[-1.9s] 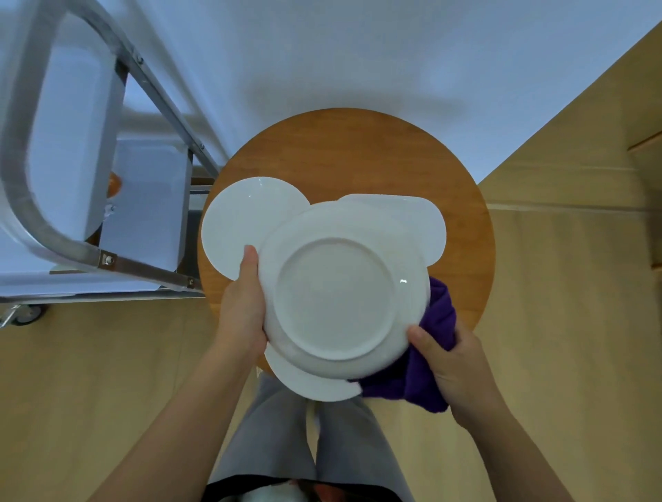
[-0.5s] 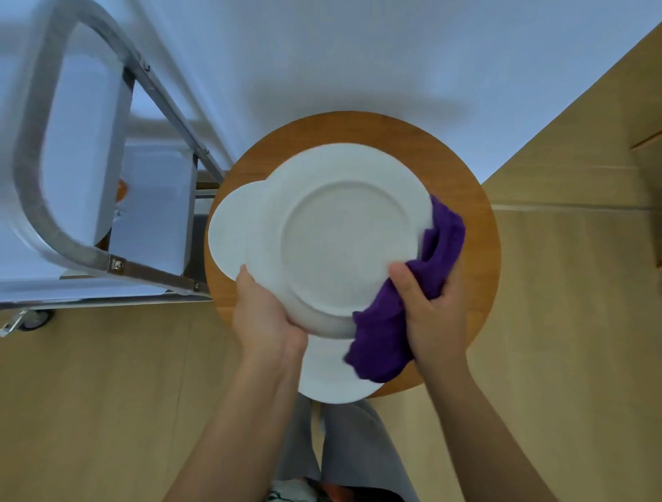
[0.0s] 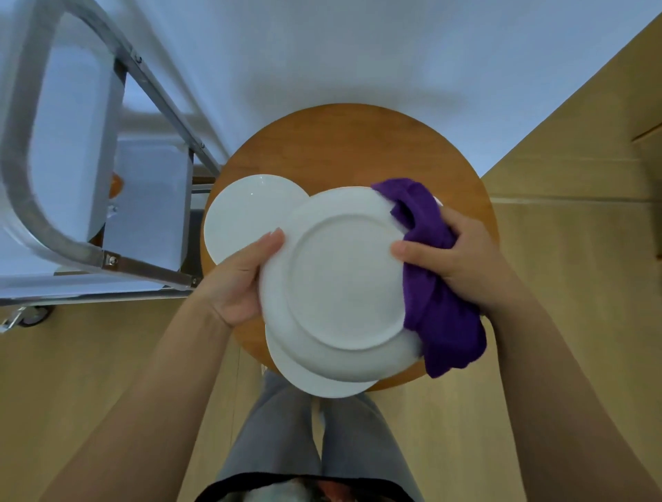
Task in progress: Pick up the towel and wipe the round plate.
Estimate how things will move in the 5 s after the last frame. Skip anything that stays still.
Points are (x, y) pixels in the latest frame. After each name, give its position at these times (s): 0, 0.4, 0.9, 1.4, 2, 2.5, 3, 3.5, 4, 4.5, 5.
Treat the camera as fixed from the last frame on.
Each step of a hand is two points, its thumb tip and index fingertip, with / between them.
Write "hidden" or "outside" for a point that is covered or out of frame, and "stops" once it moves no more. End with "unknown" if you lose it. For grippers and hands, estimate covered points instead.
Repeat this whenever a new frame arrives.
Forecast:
purple towel: (434, 290) (395, 268) (374, 271) (335, 276) (442, 324) (448, 379) (412, 368) (332, 289) (283, 262) (284, 262) (266, 231)
round white plate: (346, 283) (354, 242) (352, 246) (340, 256) (372, 275) (362, 318) (335, 324) (332, 335) stops
left hand: (285, 229)/(306, 223) (309, 215)/(313, 203) (326, 230)/(326, 217) (284, 231)/(300, 239) (408, 324)/(392, 303) (291, 306)/(281, 311) (265, 321)/(263, 338) (233, 263)/(230, 290) (231, 261)/(228, 270) (224, 259)/(225, 270) (224, 259)/(226, 272)
right hand: (387, 245)/(399, 222) (383, 251)/(424, 215) (385, 200)/(381, 181) (319, 296)/(327, 272) (430, 228)/(408, 249) (418, 325)/(418, 336) (391, 327)/(410, 341) (310, 240)/(326, 260) (269, 217)/(274, 231) (277, 219)/(278, 230) (249, 241)/(263, 238)

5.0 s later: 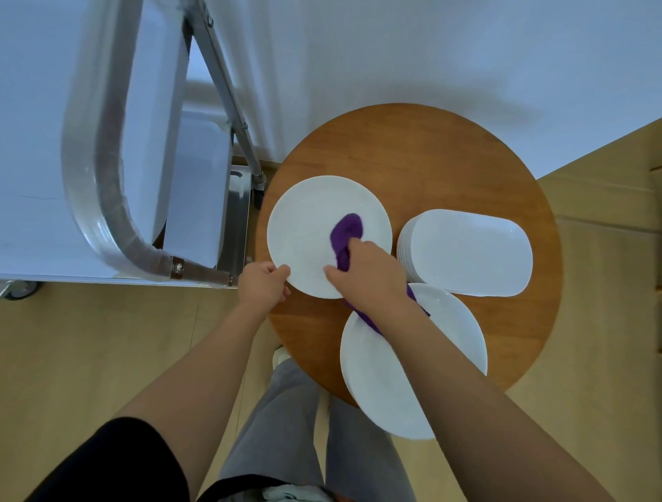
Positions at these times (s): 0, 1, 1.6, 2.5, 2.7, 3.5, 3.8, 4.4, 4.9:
purple towel: (350, 248) (368, 284) (439, 252) (434, 289) (461, 346) (661, 501) outside outside outside
round white plate: (327, 236) (328, 233) (336, 239) (463, 283) (472, 295) (623, 468) outside outside outside
left hand: (282, 266)/(286, 282) (284, 255)/(281, 278) (264, 228)/(282, 221) (364, 262)/(393, 255) (367, 267)/(395, 272) outside outside unknown
right hand: (329, 257)/(346, 255) (295, 284)/(296, 279) (484, 185)/(456, 199) (395, 302)/(378, 284) (433, 377)/(419, 372) (573, 412)/(598, 303) outside outside outside

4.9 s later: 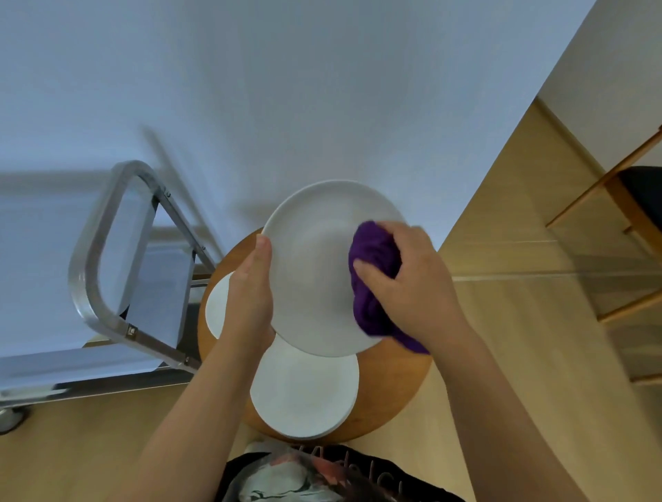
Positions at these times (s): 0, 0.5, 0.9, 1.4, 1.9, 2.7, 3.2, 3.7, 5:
purple towel: (374, 279) (361, 291) (354, 320) (367, 321) (372, 326) (383, 355) (401, 369) (358, 389) (347, 264)
round white plate: (339, 267) (343, 256) (313, 267) (311, 296) (300, 297) (312, 291) (326, 339) (333, 280) (311, 286)
left hand: (258, 230)/(282, 237) (262, 228)/(294, 237) (229, 235)/(257, 242) (243, 242)/(260, 253) (232, 245)/(254, 263) (234, 250)/(257, 248) (274, 275)/(279, 216) (238, 220)/(269, 240) (252, 228)/(267, 283)
right hand: (354, 258)/(369, 221) (290, 287)/(304, 239) (314, 363)/(302, 333) (369, 304)/(372, 282) (360, 305)/(369, 267) (363, 310)/(371, 304) (360, 358)/(350, 343) (350, 335)/(342, 344) (338, 248)/(355, 203)

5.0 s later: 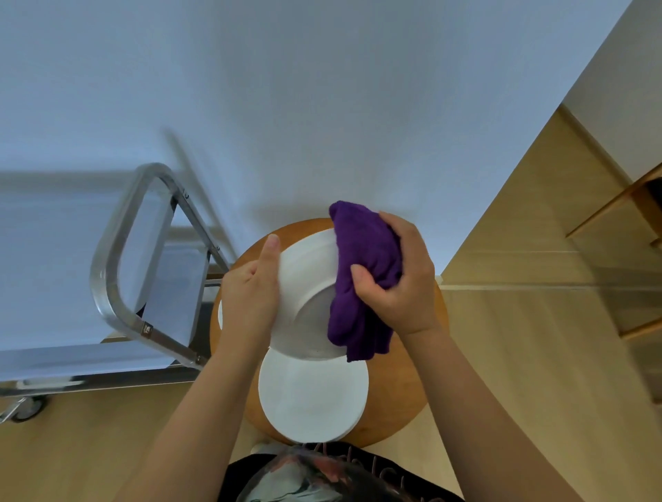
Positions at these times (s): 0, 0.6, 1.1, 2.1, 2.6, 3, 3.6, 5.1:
purple towel: (362, 274) (385, 285) (417, 274) (351, 339) (330, 256) (300, 326) (345, 281) (380, 384)
round white plate: (326, 295) (331, 287) (341, 280) (302, 298) (303, 294) (279, 294) (299, 303) (326, 345)
left hand: (268, 234)/(282, 290) (251, 260)/(264, 276) (263, 275)/(295, 276) (286, 286)/(290, 271) (288, 274)/(303, 266) (239, 269)/(275, 265) (278, 266)/(291, 262) (351, 390)/(359, 354)
right hand: (354, 258)/(372, 213) (396, 265)/(406, 231) (404, 254)/(417, 232) (357, 339)/(352, 306) (315, 254)/(336, 212) (320, 343)/(291, 327) (328, 287)/(337, 245) (362, 292)/(364, 308)

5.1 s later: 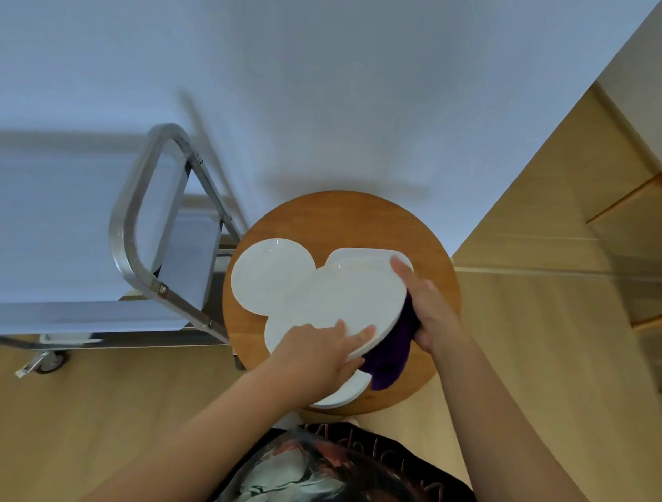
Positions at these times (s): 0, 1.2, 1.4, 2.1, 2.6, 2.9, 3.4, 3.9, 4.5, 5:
purple towel: (393, 350) (388, 354) (408, 331) (292, 275) (307, 268) (326, 253) (302, 247) (361, 292) (321, 275) (363, 214)
round white plate: (339, 311) (325, 348) (325, 347) (321, 359) stops
round white plate: (270, 274) (270, 274) (270, 274) (272, 278) (261, 260) (272, 245) (319, 257) (321, 268) (335, 306) (333, 259)
left hand: (365, 353)/(374, 320) (274, 345)/(271, 350) (279, 344)/(267, 356) (247, 298)/(245, 299) (224, 258)/(237, 258) (229, 241)/(249, 243) (264, 238)/(288, 232) (266, 229)/(287, 246) (291, 228)/(319, 267) (275, 202)/(302, 225)
right hand: (380, 258)/(379, 276) (368, 342)/(387, 336) (400, 298)/(417, 298) (282, 255)/(298, 248) (306, 254)/(331, 251) (307, 230)/(342, 224) (276, 253)/(281, 220) (345, 308)/(330, 298) (289, 336)/(266, 288) (321, 245)/(347, 185)

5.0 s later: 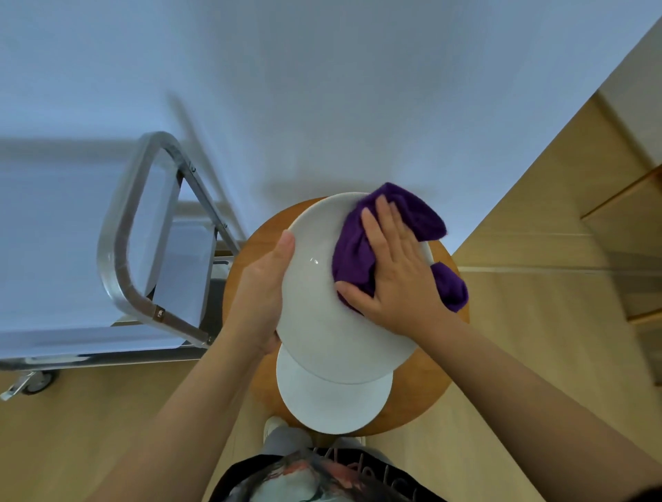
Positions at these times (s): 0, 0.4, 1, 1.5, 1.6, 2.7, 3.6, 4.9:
purple towel: (383, 238) (370, 287) (380, 334) (427, 365) (438, 356) (431, 255) (446, 274) (347, 270)
round white plate: (352, 288) (356, 255) (342, 263) (362, 270) (353, 271) (339, 270) (356, 271) (301, 248)
left hand: (291, 234)/(316, 250) (290, 228)/(310, 227) (263, 209)/(296, 217) (258, 229)/(297, 236) (256, 240)/(290, 248) (242, 199)/(256, 271) (318, 231)/(353, 227) (303, 237)/(340, 246)
right hand: (338, 273)/(364, 206) (330, 292)/(382, 247) (364, 353)/(362, 309) (416, 287)/(405, 262) (418, 286)/(403, 268) (376, 254)/(471, 142) (413, 214)/(420, 195) (338, 278)/(328, 257)

